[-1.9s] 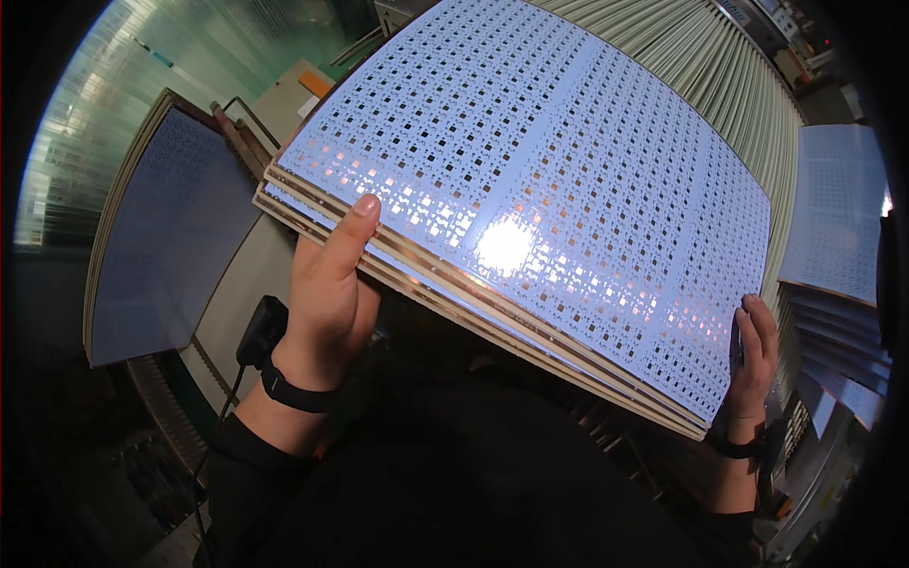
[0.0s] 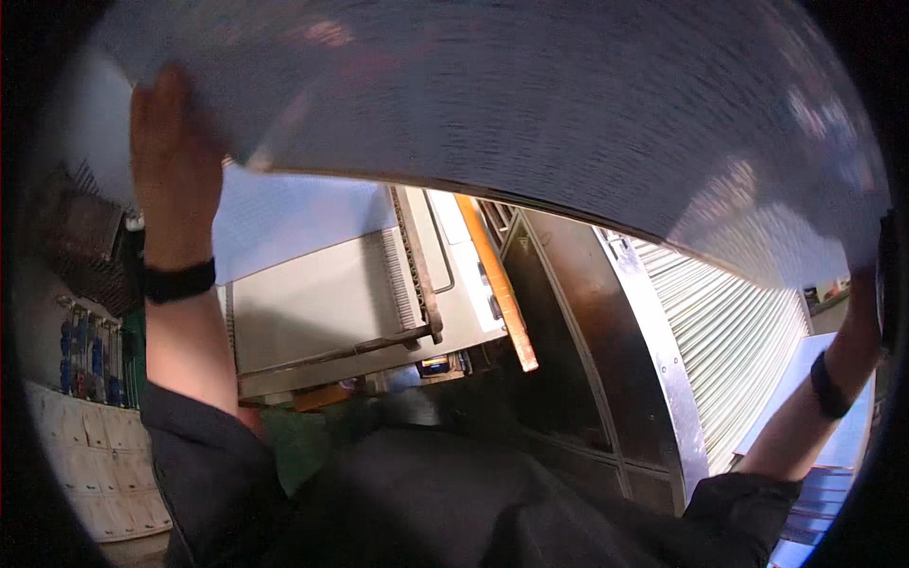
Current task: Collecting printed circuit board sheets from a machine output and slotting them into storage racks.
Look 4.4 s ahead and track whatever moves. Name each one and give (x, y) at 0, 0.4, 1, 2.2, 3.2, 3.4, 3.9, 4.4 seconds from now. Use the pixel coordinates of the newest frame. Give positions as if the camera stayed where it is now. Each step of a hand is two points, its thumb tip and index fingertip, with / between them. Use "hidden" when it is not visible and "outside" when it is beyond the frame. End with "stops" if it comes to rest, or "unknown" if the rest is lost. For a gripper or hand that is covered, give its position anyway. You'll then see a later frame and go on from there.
stack of blue circuit board sheets: (540, 99) (290, 98) (215, 122) (236, 141) (247, 161) (252, 160) (240, 168) (249, 160)
left hand: (194, 101)/(190, 69) (54, 279)/(71, 242) (62, 271)/(71, 253) (115, 236)/(117, 229) (139, 237)/(140, 232) (134, 243)/(133, 238) (136, 238)/(134, 233) (133, 249)/(133, 243)

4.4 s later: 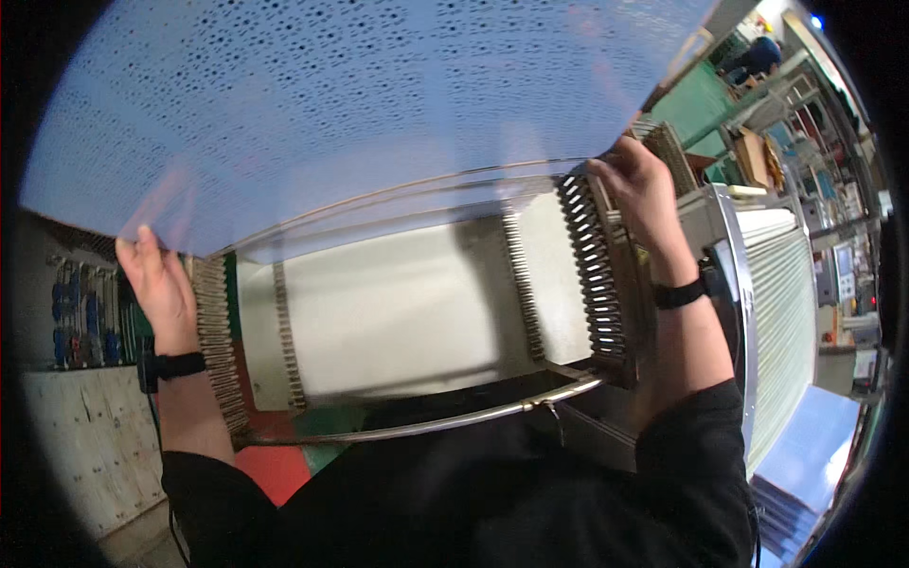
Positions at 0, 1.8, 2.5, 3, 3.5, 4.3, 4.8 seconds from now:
stack of blue circuit board sheets: (355, 85) (422, 81) stops
black pen: (582, 293) (582, 293) (565, 290) (566, 286) (593, 193) (598, 200) (595, 201)
slotted metal rack: (405, 312) (405, 312) (397, 292) (376, 259) (346, 199) (313, 207) (312, 208)
left hand: (138, 228)/(137, 212) (212, 116)/(225, 28) (485, 436)/(500, 405) (448, 408)/(453, 385) (398, 333)/(379, 303) (331, 384)/(326, 358) (317, 341)/(323, 309)
right hand: (592, 165)/(595, 151) (606, 285)/(611, 274) (601, 302)/(599, 283) (600, 260)/(607, 241) (600, 169)/(596, 171) (601, 167)/(601, 176) (603, 168)/(607, 176)

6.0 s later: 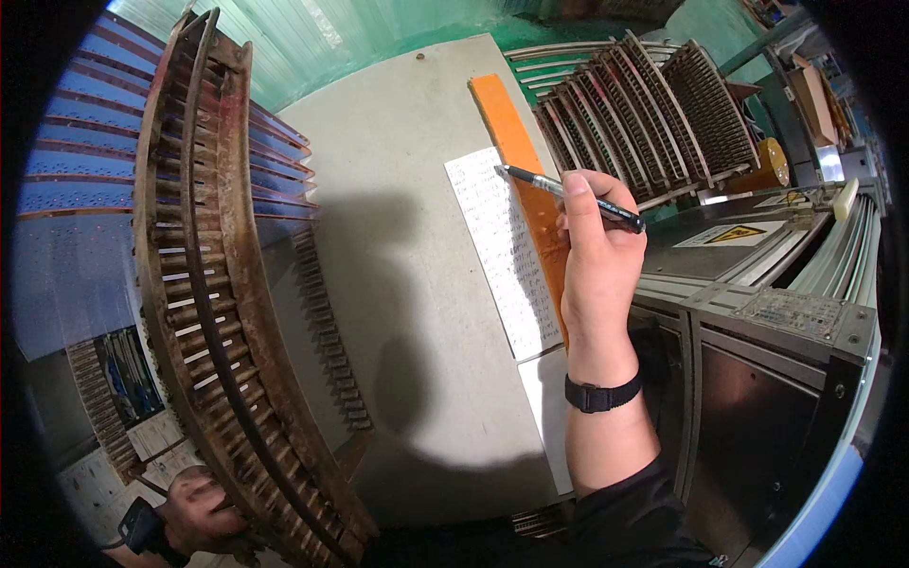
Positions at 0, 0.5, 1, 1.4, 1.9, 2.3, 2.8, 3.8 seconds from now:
black pen: (572, 195) (580, 199) (581, 206) (565, 207) (563, 219) (558, 223) (608, 221) (554, 539)
slotted metal rack: (178, 327) (177, 328) (175, 329) (172, 329) (183, 328) (192, 323) (215, 310) (201, 360)
left hand: (246, 528)/(254, 513) (251, 525)/(255, 512) (240, 529)/(242, 516) (249, 539)/(248, 519) (248, 531)/(249, 515) (245, 532)/(248, 519) (259, 521)/(255, 501) (333, 558)/(319, 513)
right hand: (574, 178)/(567, 184) (577, 179)/(572, 185) (577, 185)/(572, 193) (555, 192)/(550, 193) (542, 207)/(545, 204) (543, 206)/(548, 202) (593, 213)/(589, 204) outside

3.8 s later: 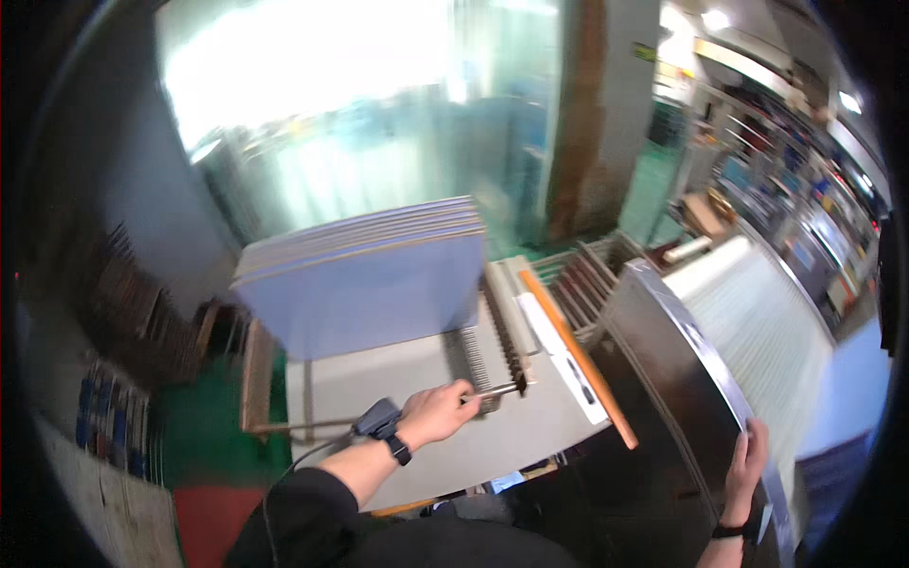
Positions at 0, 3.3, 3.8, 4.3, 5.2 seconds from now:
stack of blue circuit board sheets: (845, 390) (351, 233) (352, 212) (345, 211) (345, 232)
slotted metal rack: (384, 362) (396, 403) stops
left hand: (480, 401)/(468, 393) (144, 322)/(156, 302) (161, 316)/(176, 300) (168, 318)/(178, 305) (184, 315)/(190, 308)

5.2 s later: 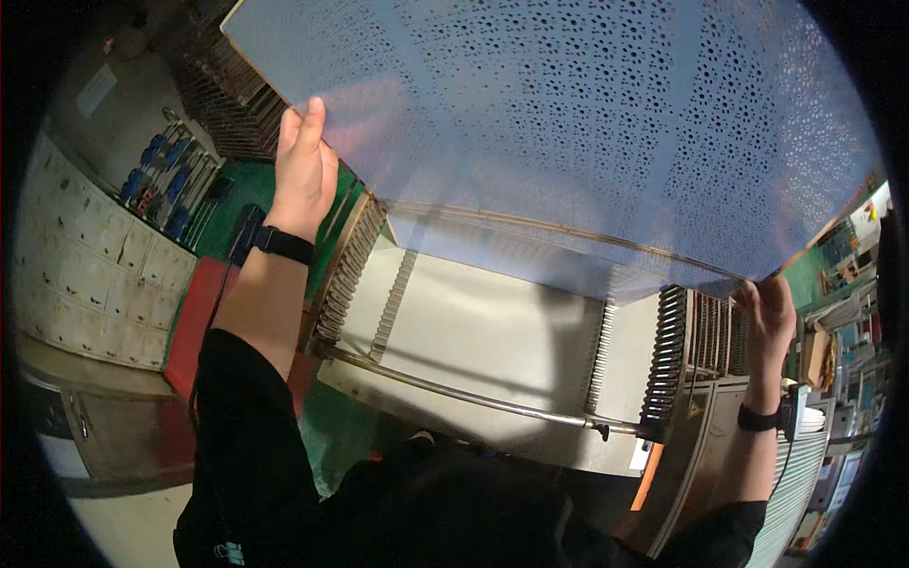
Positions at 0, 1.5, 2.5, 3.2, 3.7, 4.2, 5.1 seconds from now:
stack of blue circuit board sheets: (568, 114) (555, 137) (541, 142) (549, 150) (544, 156) (586, 206) (581, 239)
left hand: (311, 101)/(325, 95) (304, 113)/(314, 104) (325, 117)/(327, 110) (326, 120)/(318, 102) (311, 144)/(312, 134) (297, 3)/outside (524, 218)/(572, 158)
right hand: (752, 286)/(754, 282) (691, 288)/(698, 278) (709, 304)/(715, 304) (710, 304)/(722, 296) (696, 303)/(701, 299) (842, 241)/(854, 188) (764, 428)/(787, 417)

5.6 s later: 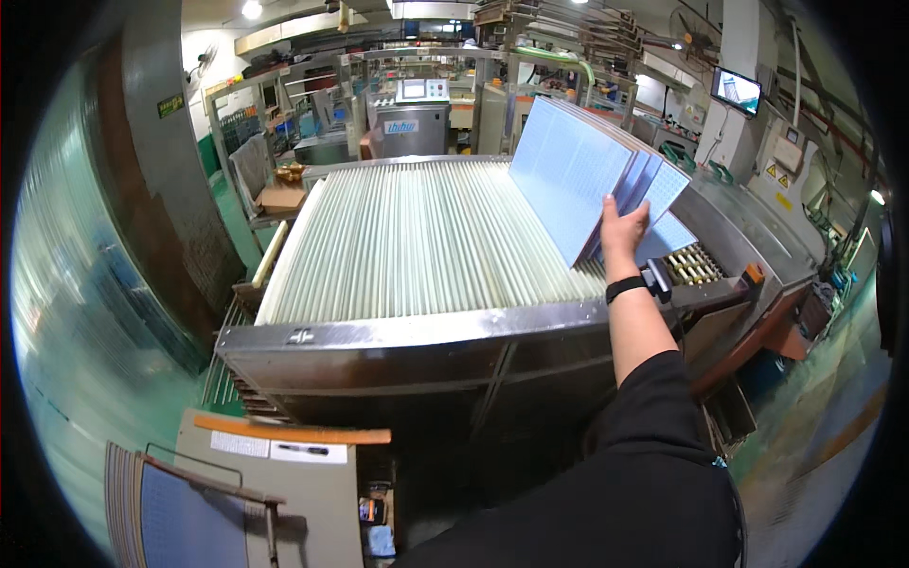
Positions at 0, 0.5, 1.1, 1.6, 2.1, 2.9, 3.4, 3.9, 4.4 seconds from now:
stack of blue circuit board sheets: (575, 177) (569, 164) (510, 137) (375, 164) (221, 310) outside hidden hidden hidden
right hand: (604, 196)/(648, 199) (598, 153)/(605, 158) (627, 136)/(620, 131) (589, 134)/(570, 124) (360, 56)/(334, 70) (178, 364)/(163, 340) (153, 368)/(131, 355) (157, 433)/(146, 425) (173, 466)/(165, 451)

